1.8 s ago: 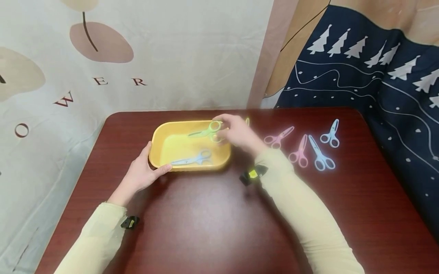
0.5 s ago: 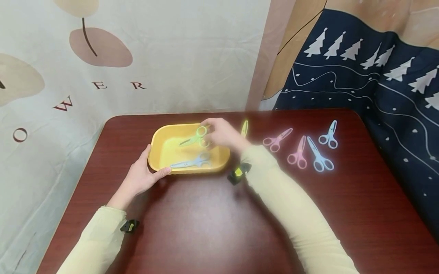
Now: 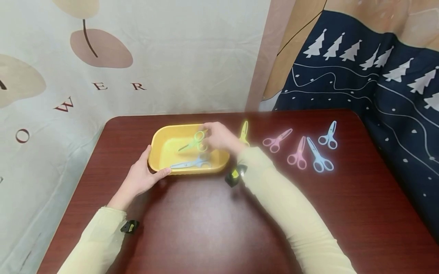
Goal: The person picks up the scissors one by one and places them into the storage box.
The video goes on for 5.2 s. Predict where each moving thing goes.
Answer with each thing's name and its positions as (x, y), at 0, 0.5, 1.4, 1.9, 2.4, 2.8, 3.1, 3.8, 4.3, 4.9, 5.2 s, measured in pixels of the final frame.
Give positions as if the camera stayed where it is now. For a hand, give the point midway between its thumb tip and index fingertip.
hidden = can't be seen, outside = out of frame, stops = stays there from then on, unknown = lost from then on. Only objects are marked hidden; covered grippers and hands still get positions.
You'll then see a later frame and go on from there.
green scissors: (194, 143) (194, 148) (192, 152) (191, 156) (190, 159) stops

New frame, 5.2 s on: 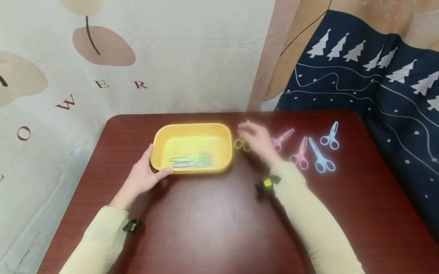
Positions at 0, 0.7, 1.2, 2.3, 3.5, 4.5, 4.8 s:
right hand: (233, 129) (241, 134) (241, 136) (234, 142) (240, 146) (241, 145) (243, 142)

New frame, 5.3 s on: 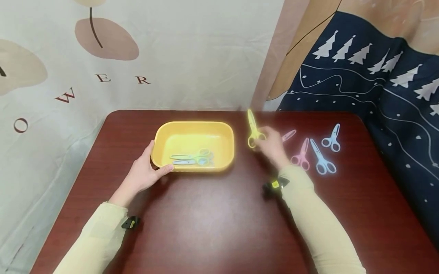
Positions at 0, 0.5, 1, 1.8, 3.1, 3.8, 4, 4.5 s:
yellow scissors: (254, 132) (256, 128) (256, 127) (256, 125) (248, 124) (240, 125) (238, 125) (234, 126)
right hand: (247, 137) (249, 133) (251, 131) (252, 128) (246, 126) (239, 125) (238, 125) (234, 126)

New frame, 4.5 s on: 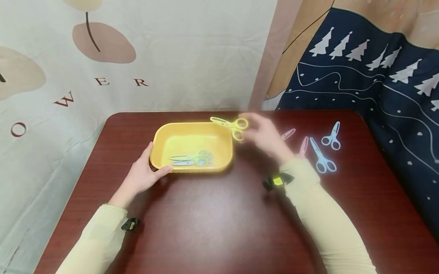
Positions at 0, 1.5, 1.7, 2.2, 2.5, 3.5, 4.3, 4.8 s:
yellow scissors: (231, 126) (213, 128) (211, 129) (208, 131) (206, 132) (198, 136) (194, 143) (192, 148)
right hand: (231, 126) (214, 126) (212, 127) (208, 128) (206, 128) (199, 132) (195, 139) (193, 142)

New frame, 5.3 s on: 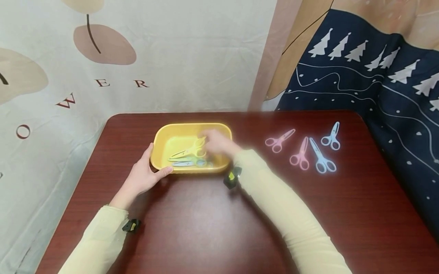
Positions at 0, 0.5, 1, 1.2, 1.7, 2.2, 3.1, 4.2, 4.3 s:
right hand: (194, 145) (194, 144) (194, 143) (194, 143) (200, 140) (208, 136) (225, 132) (251, 128) (254, 128)

